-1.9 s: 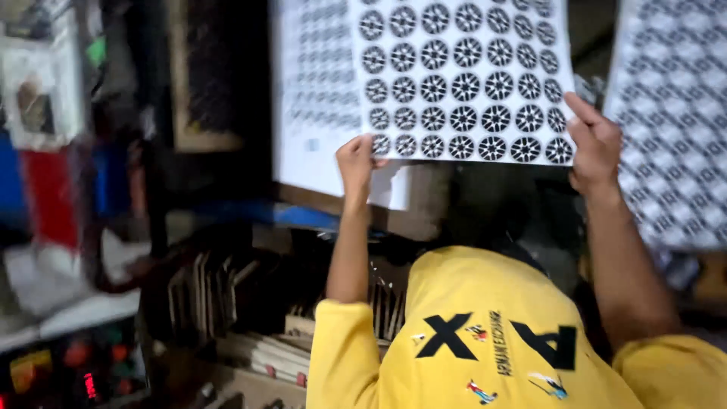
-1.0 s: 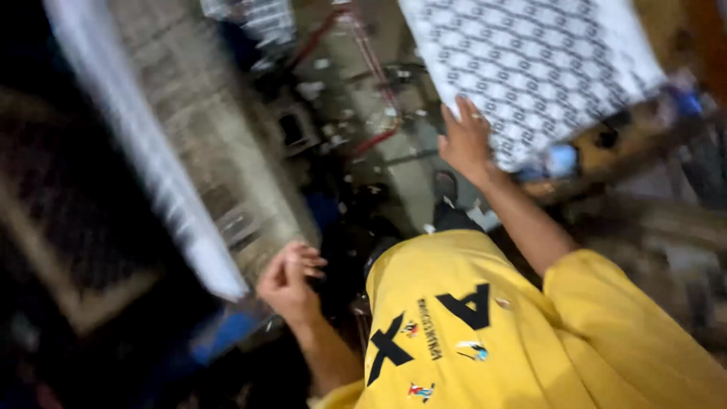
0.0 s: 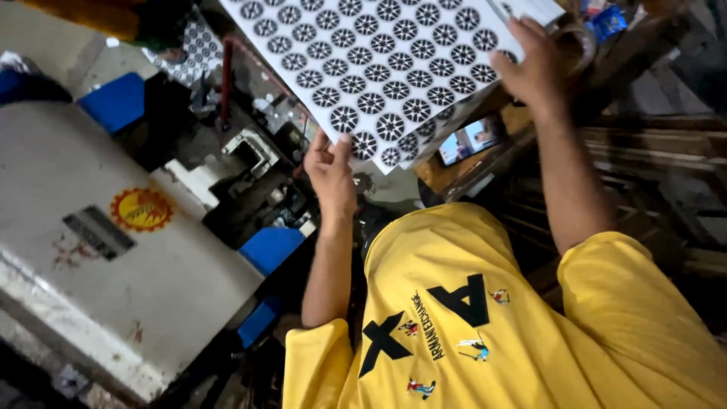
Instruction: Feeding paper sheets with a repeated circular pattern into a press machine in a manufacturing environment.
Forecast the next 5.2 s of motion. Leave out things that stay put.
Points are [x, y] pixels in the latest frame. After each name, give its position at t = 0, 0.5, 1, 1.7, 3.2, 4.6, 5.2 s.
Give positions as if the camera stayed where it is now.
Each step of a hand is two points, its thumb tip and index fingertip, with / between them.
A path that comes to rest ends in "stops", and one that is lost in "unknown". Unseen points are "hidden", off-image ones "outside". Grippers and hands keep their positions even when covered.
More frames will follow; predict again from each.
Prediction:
white sheet with black wheel prints: [381, 57] [214, 162] [201, 168] hidden hidden hidden hidden
white sheet with black wheel prints: hidden [393, 85] [393, 85] [393, 85] [186, 159] hidden hidden
white sheet with black wheel prints: hidden hidden hidden hidden [336, 129] [372, 54] [276, 135]
left hand: [346, 135]/[339, 118] [203, 264]/[218, 261] [207, 244]/[212, 247] [333, 258]/[331, 243] [200, 243]/[207, 242] [370, 163]/[369, 157] [263, 209]/[266, 193]
right hand: [488, 60]/[504, 23] [304, 147]/[287, 131] [239, 186]/[222, 174] [376, 161]/[363, 123] [253, 157]/[238, 135] [363, 151]/[363, 114] [403, 102]/[393, 79]

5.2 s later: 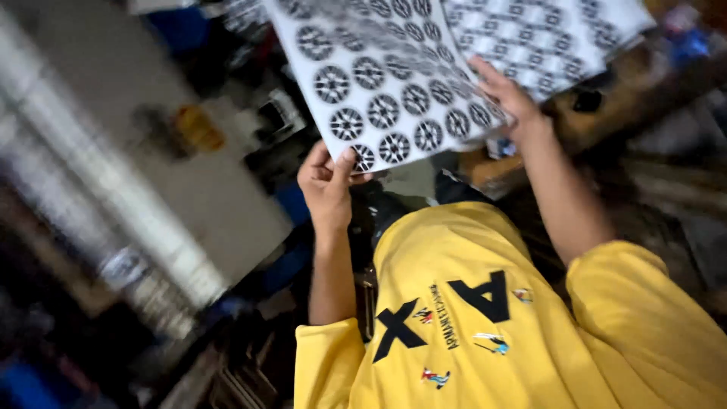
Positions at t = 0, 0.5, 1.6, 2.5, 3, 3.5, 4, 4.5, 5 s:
white sheet with black wheel prints: [381, 74] [206, 131] hidden hidden hidden hidden hidden hidden hidden
white sheet with black wheel prints: [523, 40] [523, 40] [523, 40] [346, 89] [249, 95] [195, 143] hidden hidden hidden
white sheet with black wheel prints: hidden hidden hidden [488, 37] [488, 37] [488, 37] [488, 37] [434, 34] [353, 85]
left hand: [345, 151]/[347, 136] [219, 194]/[227, 196] [417, 191]/[420, 189] [311, 167]/[313, 160] [217, 188]/[221, 192] [195, 228]/[191, 230] [412, 184]/[415, 178] [425, 122]/[428, 120] [310, 163]/[314, 150]
right hand: [483, 82]/[475, 58] [293, 112]/[285, 86] [420, 134]/[413, 96] [449, 110]/[438, 88] [288, 111]/[278, 95] [305, 130]/[294, 125] [434, 130]/[433, 92] [549, 36]/[571, 20] [460, 89]/[450, 66]

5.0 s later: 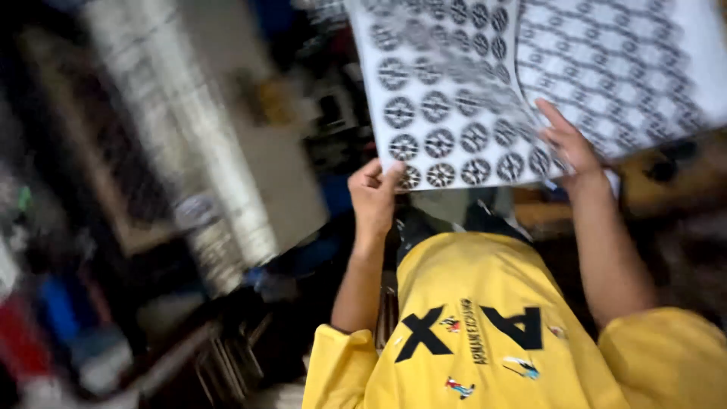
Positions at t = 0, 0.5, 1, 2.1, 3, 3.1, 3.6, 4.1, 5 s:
white sheet with black wheel prints: [449, 97] [292, 91] [236, 103] hidden hidden hidden hidden hidden hidden
white sheet with black wheel prints: [613, 68] [613, 68] [613, 68] [541, 59] [283, 95] [280, 106] [188, 106] hidden hidden
white sheet with black wheel prints: hidden hidden hidden hidden [544, 105] [544, 105] [544, 105] [544, 105] [413, 101]
left hand: [393, 162]/[397, 150] [264, 163]/[265, 168] [241, 193]/[237, 198] [496, 146]/[501, 144] [263, 162]/[263, 165] [261, 164]/[263, 168] [252, 213]/[255, 208] [473, 197]/[476, 193] [355, 170]/[362, 166]
right hand: [549, 126]/[543, 101] [361, 99]/[359, 75] [386, 118]/[379, 105] [548, 126]/[562, 107] [357, 113]/[356, 84] [351, 121]/[349, 94] [452, 131]/[453, 109] [496, 157]/[500, 139] [504, 122]/[492, 100]

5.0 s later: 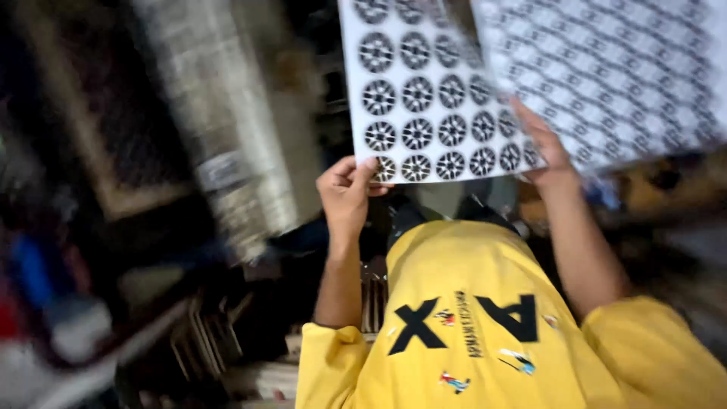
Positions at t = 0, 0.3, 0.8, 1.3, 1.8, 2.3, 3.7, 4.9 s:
white sheet with black wheel prints: [432, 91] [329, 63] [283, 79] hidden hidden hidden hidden hidden
white sheet with black wheel prints: [608, 74] [608, 74] [608, 74] [608, 74] [547, 58] [517, 78] hidden hidden
white sheet with black wheel prints: hidden hidden hidden hidden hidden [685, 106] [685, 106] [461, 81]
left hand: [366, 159]/[374, 155] [279, 150]/[287, 153] [250, 163]/[248, 168] [373, 189]/[379, 193] [489, 164]/[491, 168] [462, 129]/[467, 123] [333, 193]/[333, 184] [398, 138]/[406, 134]
right hand: [522, 122]/[511, 98] [411, 80]/[407, 52] [348, 121]/[338, 104] [497, 146]/[517, 112] [500, 150]/[504, 150] [619, 134]/[634, 104] [492, 143]/[517, 108] [553, 125]/[542, 101]

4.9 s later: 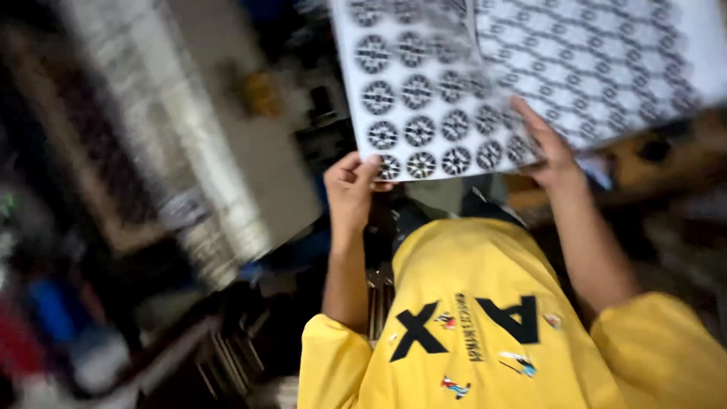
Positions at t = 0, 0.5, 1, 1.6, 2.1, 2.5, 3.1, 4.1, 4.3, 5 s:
white sheet with black wheel prints: [426, 91] [281, 89] [222, 115] hidden hidden hidden hidden hidden hidden hidden
white sheet with black wheel prints: [596, 62] [596, 62] [596, 62] [596, 62] [533, 69] [492, 90] [293, 84] hidden hidden hidden
white sheet with black wheel prints: hidden hidden hidden hidden hidden [646, 72] [646, 72] [646, 72] [521, 50] [377, 96]
left hand: [368, 155]/[377, 150] [253, 159]/[258, 163] [224, 194]/[225, 193] [410, 252]/[406, 246] [488, 131]/[501, 136] [432, 141]/[432, 133] [250, 152]/[255, 158] [453, 183]/[456, 182] [466, 157]/[471, 161] [332, 162]/[349, 160]
right hand: [526, 121]/[515, 98] [345, 107]/[343, 75] [355, 133]/[347, 110] [479, 155]/[493, 111] [512, 126]/[515, 119] [590, 98]/[589, 75] [337, 107]/[331, 86] [476, 149]/[479, 129] [478, 135]/[480, 141] [487, 111]/[476, 87]

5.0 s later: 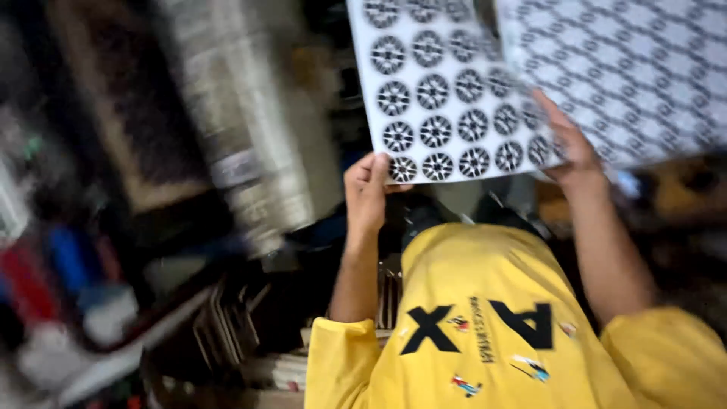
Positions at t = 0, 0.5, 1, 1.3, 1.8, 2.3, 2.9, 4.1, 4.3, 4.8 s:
white sheet with black wheel prints: [443, 91] [308, 69] [238, 84] hidden hidden hidden hidden hidden hidden hidden
white sheet with black wheel prints: [619, 74] [619, 74] [619, 74] [619, 74] [562, 68] [534, 89] [342, 61] hidden hidden hidden
white sheet with black wheel prints: hidden hidden hidden hidden hidden [650, 115] [650, 115] [650, 115] [501, 65] [477, 80]
left hand: [381, 154]/[397, 154] [277, 129]/[279, 134] [252, 169]/[250, 164] [403, 183]/[406, 176] [494, 164]/[500, 170] [484, 135]/[491, 126] [283, 132]/[286, 137] [484, 193]/[486, 191] [491, 159]/[492, 168] [445, 127]/[451, 117]
right hand: [546, 121]/[536, 93] [377, 93]/[377, 66] [442, 117]/[429, 102] [509, 157]/[537, 126] [516, 148]/[519, 153] [646, 138]/[669, 113] [389, 90]/[390, 64] [505, 161]/[515, 133] [507, 151]/[517, 129] [602, 139]/[608, 114]

